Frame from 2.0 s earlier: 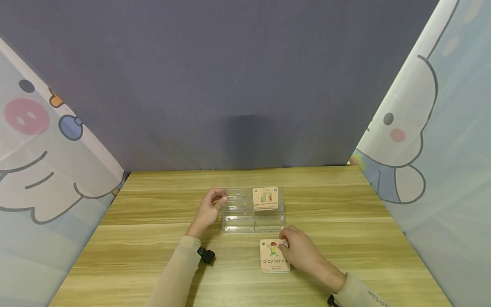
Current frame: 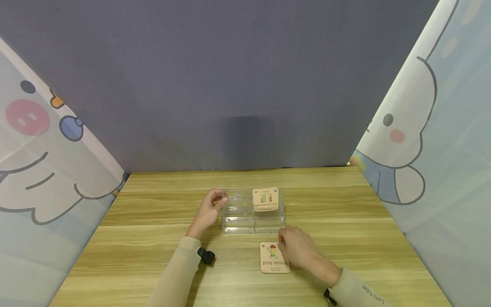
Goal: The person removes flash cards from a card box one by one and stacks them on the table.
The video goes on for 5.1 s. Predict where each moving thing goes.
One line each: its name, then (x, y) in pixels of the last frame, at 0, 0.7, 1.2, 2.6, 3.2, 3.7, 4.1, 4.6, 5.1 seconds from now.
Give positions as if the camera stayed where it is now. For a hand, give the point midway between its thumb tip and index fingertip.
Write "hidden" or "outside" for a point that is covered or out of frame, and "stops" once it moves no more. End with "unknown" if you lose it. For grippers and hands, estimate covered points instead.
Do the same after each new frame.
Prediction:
right hand: (281, 251) (280, 234) (279, 224) (279, 200) (278, 195) (277, 194) (275, 193) (272, 193) (271, 195)

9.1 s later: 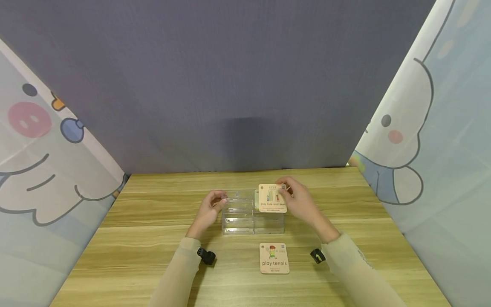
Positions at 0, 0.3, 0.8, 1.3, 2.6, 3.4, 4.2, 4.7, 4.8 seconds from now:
peach 'play hide-and-seek' flash card: (272, 198) (272, 200) (273, 205) (274, 211) (277, 225) (277, 238) (276, 248) (275, 252) (275, 253)
right hand: (278, 189) (279, 191) (280, 196) (280, 202) (282, 217) (281, 231) (279, 241) (278, 244) (277, 245)

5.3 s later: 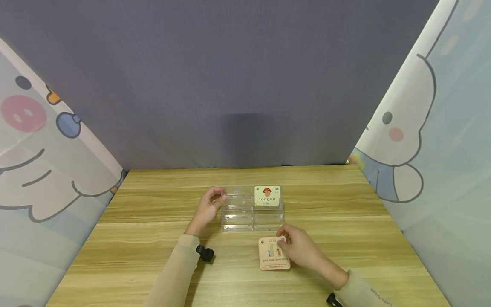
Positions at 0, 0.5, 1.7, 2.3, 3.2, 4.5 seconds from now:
right hand: (278, 246) (278, 246) (277, 249) (278, 251) (282, 239) (280, 206)

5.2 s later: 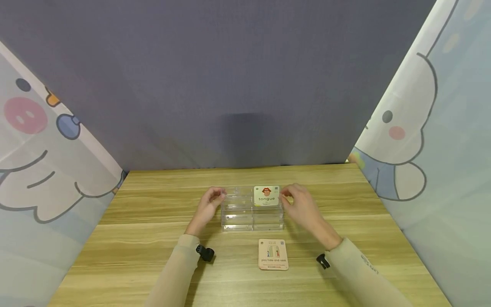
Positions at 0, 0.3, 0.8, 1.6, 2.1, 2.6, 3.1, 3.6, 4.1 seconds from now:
right hand: (281, 199) (281, 196) (279, 192) (274, 191) (274, 192) (276, 188) (276, 186) (278, 186) (281, 188)

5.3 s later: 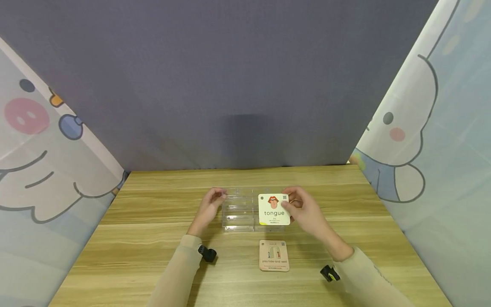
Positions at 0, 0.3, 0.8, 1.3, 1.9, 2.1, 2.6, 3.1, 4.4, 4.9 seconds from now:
cream 'tongue' flash card: (274, 209) (274, 215) (276, 222) (276, 228) (275, 234) (274, 238) (274, 245) (273, 249) (273, 255) (273, 255)
right hand: (282, 202) (283, 209) (284, 216) (284, 222) (283, 229) (281, 232) (280, 239) (278, 244) (280, 249) (278, 250)

